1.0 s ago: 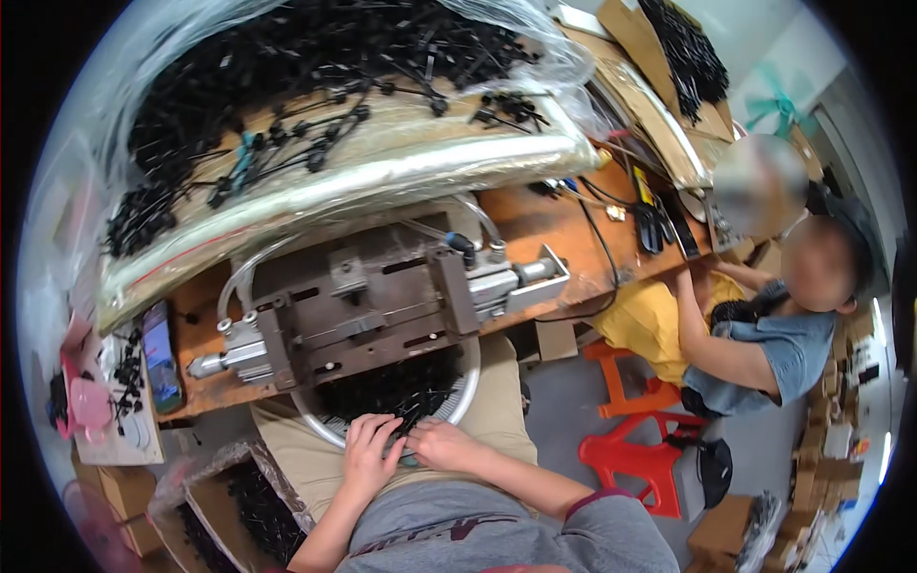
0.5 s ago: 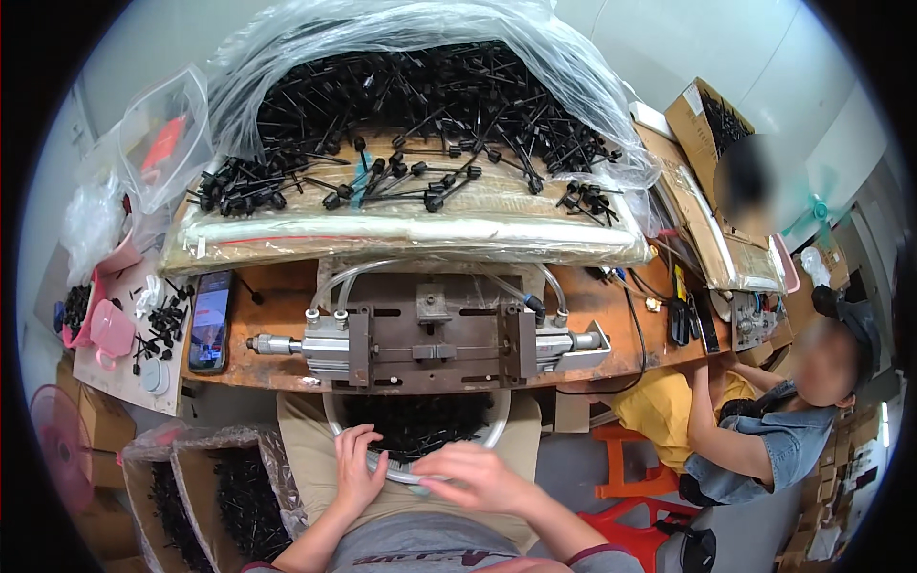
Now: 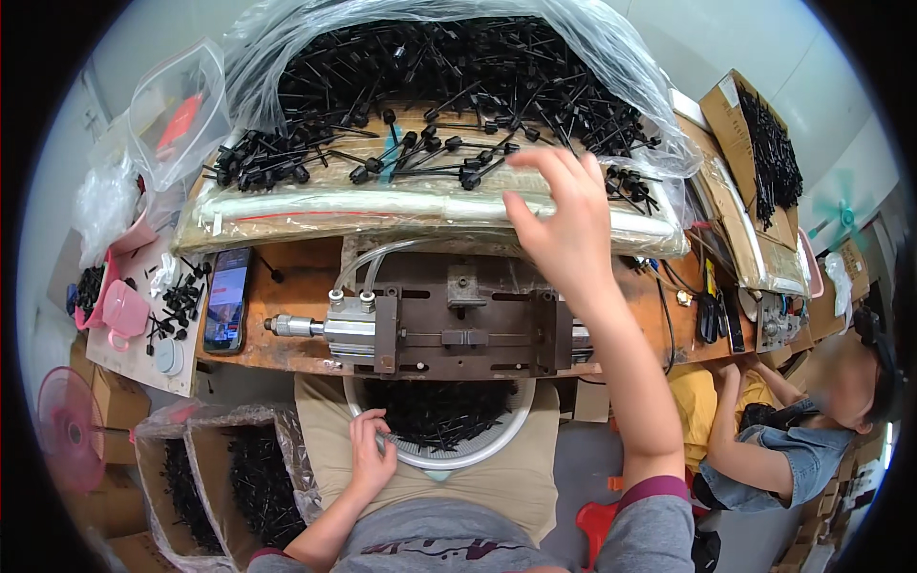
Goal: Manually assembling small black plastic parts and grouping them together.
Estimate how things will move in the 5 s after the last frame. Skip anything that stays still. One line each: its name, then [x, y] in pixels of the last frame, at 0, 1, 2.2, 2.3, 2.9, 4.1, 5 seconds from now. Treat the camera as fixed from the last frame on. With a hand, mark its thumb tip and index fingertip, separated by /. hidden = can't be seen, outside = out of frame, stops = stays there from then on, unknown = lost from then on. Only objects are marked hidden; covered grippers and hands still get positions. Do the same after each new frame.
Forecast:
black plastic stem with knob: hidden hidden [452, 432] [452, 428] [459, 365] [465, 386] [450, 431]
small bunch of black plastic stems: [480, 165] [527, 142] [497, 374] [499, 375] [549, 396] [507, 173] [511, 172]
left hand: [385, 443]/[384, 432] [379, 437]/[375, 407] [472, 451]/[468, 415] [473, 453]/[471, 419] [459, 416]/[464, 388] [468, 438]/[468, 414] [454, 462]/[456, 440]
right hand: [519, 195]/[519, 170] [514, 171]/[511, 164] [499, 406]/[489, 375] [502, 409]/[492, 380] [539, 400]/[542, 382] [524, 173]/[512, 158] [534, 347]/[527, 330]

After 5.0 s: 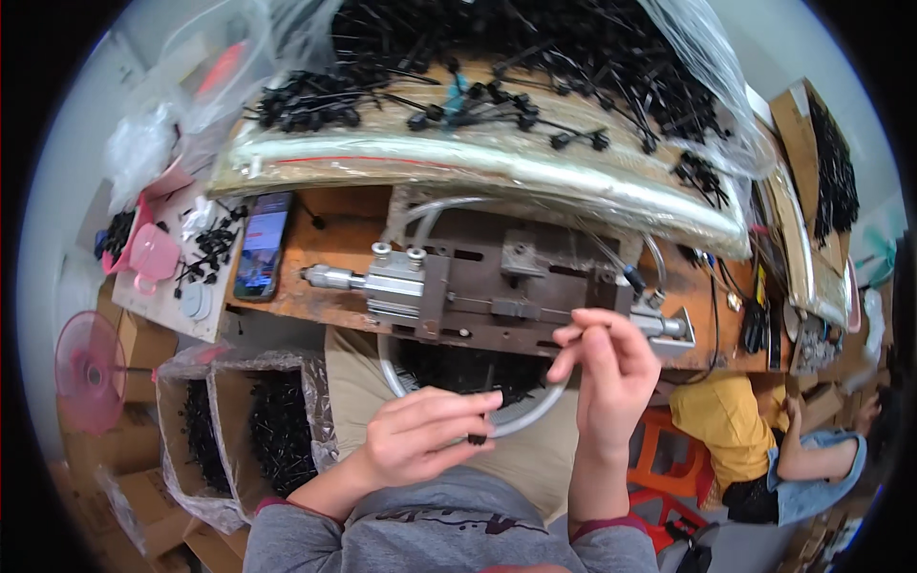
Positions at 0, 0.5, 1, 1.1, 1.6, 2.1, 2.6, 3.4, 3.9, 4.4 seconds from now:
black plastic stem with knob: [483, 408] [466, 340] [232, 22] [416, 140] [644, 342] [715, 175] hidden hidden hidden hidden
left hand: [482, 442]/[489, 420] [470, 386]/[466, 368] [268, 71]/[273, 31] [417, 247]/[438, 190] [545, 441]/[572, 411] [491, 449]/[507, 418] [473, 439]/[488, 413] [432, 435]/[438, 421] stops
right hand: [586, 332]/[581, 313] [491, 394]/[503, 363] [516, 392]/[516, 372] [531, 389]/[526, 368] [661, 334]/[659, 325] [723, 172]/[727, 176] [699, 272]/[697, 264] [463, 434]/[461, 425] stops

